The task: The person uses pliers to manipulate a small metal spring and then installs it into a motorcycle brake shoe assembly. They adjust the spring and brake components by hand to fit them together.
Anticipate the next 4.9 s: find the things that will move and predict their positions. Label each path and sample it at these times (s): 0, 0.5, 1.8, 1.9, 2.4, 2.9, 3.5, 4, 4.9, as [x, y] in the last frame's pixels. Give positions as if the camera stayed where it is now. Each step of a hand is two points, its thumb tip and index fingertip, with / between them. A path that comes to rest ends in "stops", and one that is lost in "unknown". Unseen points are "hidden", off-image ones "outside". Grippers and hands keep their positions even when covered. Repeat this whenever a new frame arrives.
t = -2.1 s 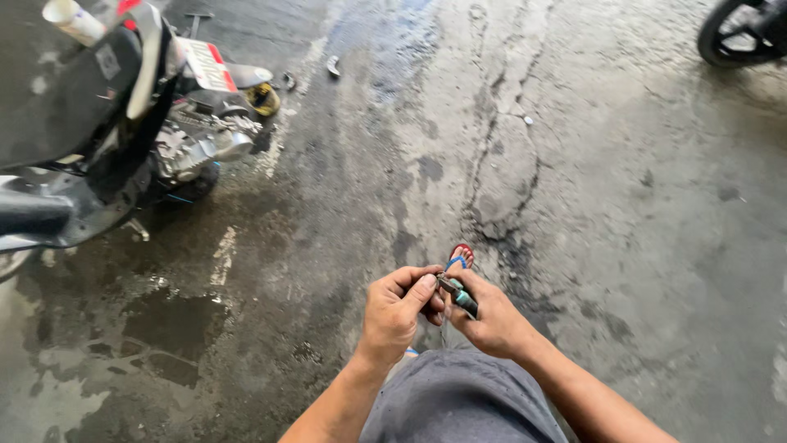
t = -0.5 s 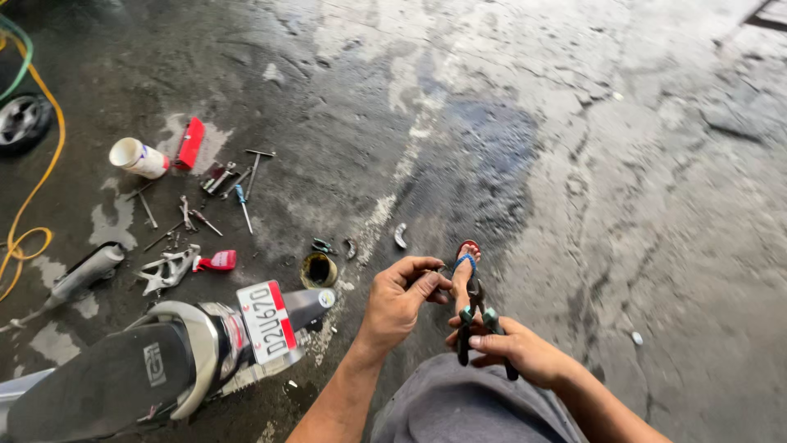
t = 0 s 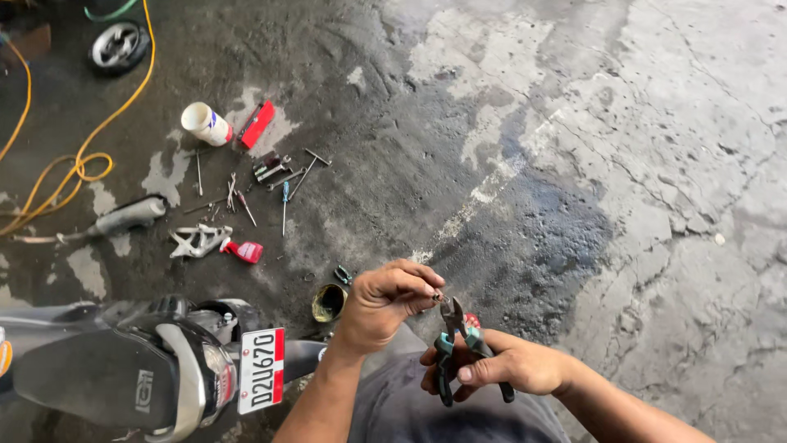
pliers with dark green and black handles: [460, 335] [392, 128] outside outside outside outside outside [139, 0] [262, 169]
small metal spring: [438, 297] [374, 101] outside outside outside outside outside [129, 18] hidden
left hand: [431, 303]/[429, 295] [364, 88]/[363, 82] outside outside outside outside outside outside [252, 175]/[257, 172]
right hand: [462, 374]/[429, 360] [382, 148]/[384, 160] outside outside outside outside outside/[193, 5] outside/[165, 6] [264, 164]/[262, 163]

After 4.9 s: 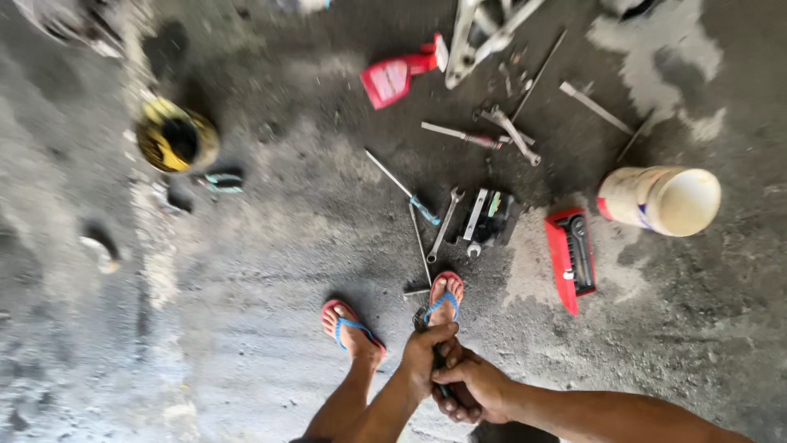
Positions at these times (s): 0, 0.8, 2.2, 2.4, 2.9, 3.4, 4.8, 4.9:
pliers with dark green and black handles: [435, 357] [391, 323] [413, 306] [405, 313] [361, 331] [356, 333] [384, 319] [385, 314]
small metal spring: hidden hidden [377, 277] [354, 281] [323, 294] [326, 304] [349, 306] [350, 303]
left hand: [452, 324]/[442, 343] [394, 293]/[399, 301] [371, 287]/[374, 275] [352, 296]/[354, 276] [321, 299]/[319, 287] [327, 312]/[321, 300] [340, 308]/[343, 299] [340, 306]/[341, 296]
right hand: [438, 374]/[444, 370] [380, 322]/[379, 331] [406, 332]/[404, 305] [404, 342]/[402, 324] [370, 374]/[360, 362] [369, 376]/[360, 367] [392, 339]/[387, 317] [396, 339]/[384, 313]

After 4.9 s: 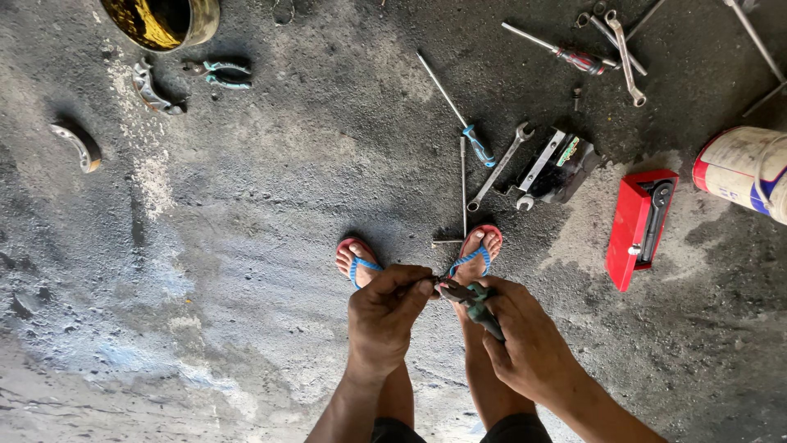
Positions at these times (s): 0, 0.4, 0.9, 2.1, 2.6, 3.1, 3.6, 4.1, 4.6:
pliers with dark green and black handles: [476, 303] [474, 300] [479, 299] [482, 305] [485, 302] [481, 301] [474, 319] [467, 369] [492, 252]
small metal spring: [434, 283] [435, 278] [440, 275] [445, 283] [449, 284] [448, 282] [448, 290] [450, 332] hidden
left hand: [425, 288]/[427, 275] [430, 283]/[429, 272] [438, 285]/[431, 279] [450, 296]/[438, 295] [451, 295]/[440, 296] [454, 292]/[444, 291] [464, 318]/[448, 273] [500, 347]/[491, 364] [511, 224]/[503, 234]
right hand: [486, 335]/[479, 304] [484, 334]/[481, 297] [487, 333]/[484, 303] [487, 336]/[484, 308] [482, 331]/[487, 300] [477, 323]/[483, 309] [457, 337]/[471, 351] [476, 411]/[456, 396] [487, 270]/[491, 277]

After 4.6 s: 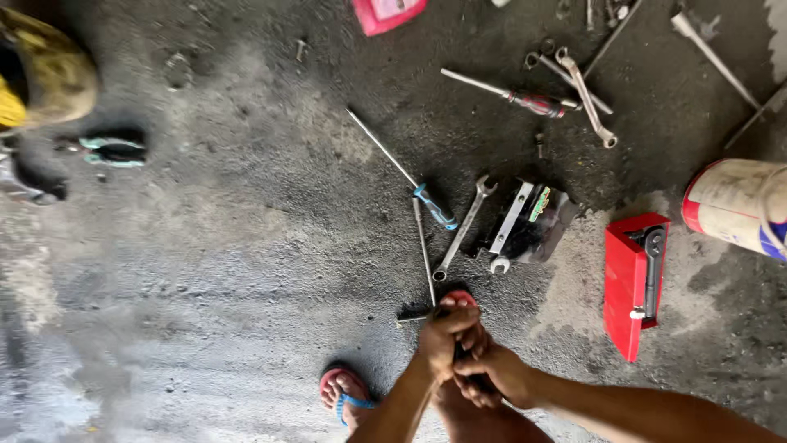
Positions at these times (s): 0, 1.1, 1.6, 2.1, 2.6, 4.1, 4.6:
pliers with dark green and black handles: [460, 348] [407, 287] [388, 266] [380, 270] [379, 268] [408, 307] [425, 301]
small metal spring: hidden hidden [358, 245] [344, 266] [339, 271] hidden hidden
left hand: [478, 312]/[469, 326] [407, 248]/[400, 262] [364, 246]/[354, 236] [342, 274]/[335, 273] [341, 271]/[334, 275] [412, 280]/[403, 299] [407, 272]/[411, 281]
right hand: [457, 370]/[463, 379] [401, 297]/[401, 305] [376, 293]/[376, 287] [362, 307]/[382, 316] [352, 301]/[356, 301] [403, 322]/[402, 323] [408, 310]/[417, 327]

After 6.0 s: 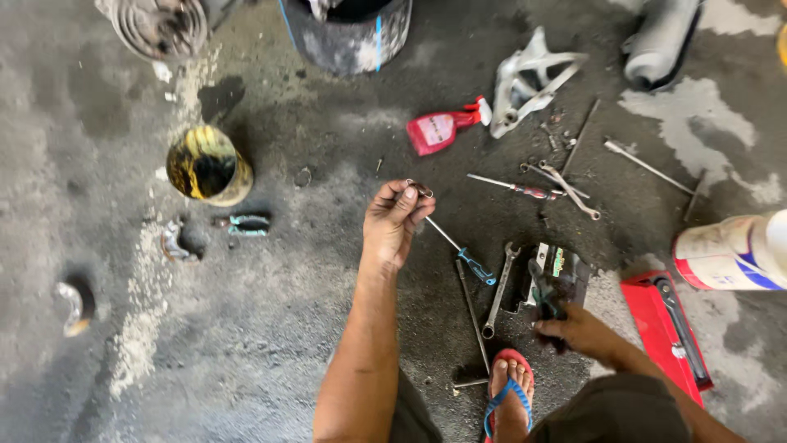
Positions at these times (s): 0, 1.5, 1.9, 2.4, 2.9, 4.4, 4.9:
pliers with dark green and black handles: [546, 299] [399, 248] stops
small metal spring: [419, 188] [222, 217] [260, 223] [124, 214] outside hidden hidden
curved metal brake shoe: [175, 242] [164, 232] [176, 239] [182, 221] [95, 228] [163, 237] [170, 225]
left hand: [417, 171]/[418, 165] [148, 203]/[98, 211] [154, 214]/[137, 222] [101, 242]/[80, 215] outside outside outside
right hand: [527, 321]/[530, 322] [188, 214]/[193, 211] [253, 227]/[253, 227] [136, 220]/[120, 204] outside [87, 272]/[51, 252] [100, 260]/[66, 229]

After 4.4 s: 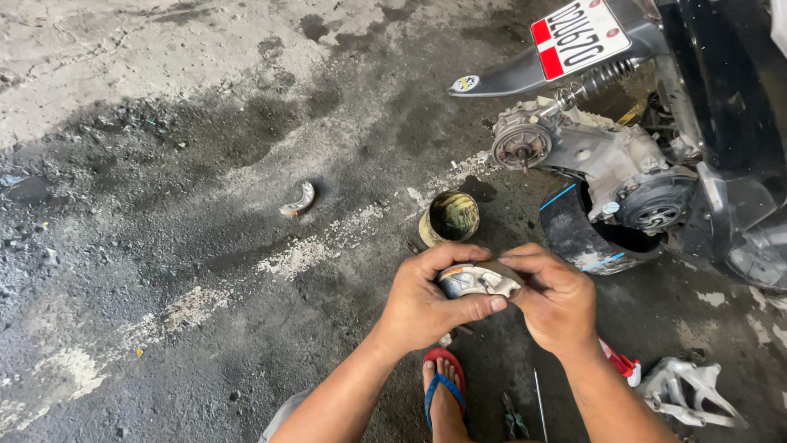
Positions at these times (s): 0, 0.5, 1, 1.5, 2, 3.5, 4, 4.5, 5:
small metal spring: hidden hidden [535, 286] [533, 278] hidden [458, 316] [459, 314] [451, 322] [450, 321]
curved metal brake shoe: [473, 279] [486, 282] [500, 280] [500, 271] [491, 289] [441, 310] [445, 311] [442, 319] [431, 321]
left hand: [498, 305]/[486, 258] [503, 306]/[489, 250] [517, 306]/[496, 250] [507, 293]/[494, 238] [488, 269]/[494, 255] [445, 296]/[442, 300] [444, 297]/[437, 311] [447, 305]/[442, 307] [434, 304]/[428, 311]
right hand: [498, 287]/[503, 265] [513, 290]/[509, 258] [530, 299]/[526, 279] [522, 288]/[520, 276] [510, 309]/[503, 304] [448, 311]/[447, 313] [454, 313]/[459, 309] [451, 316]/[446, 332] [446, 324]/[451, 323]

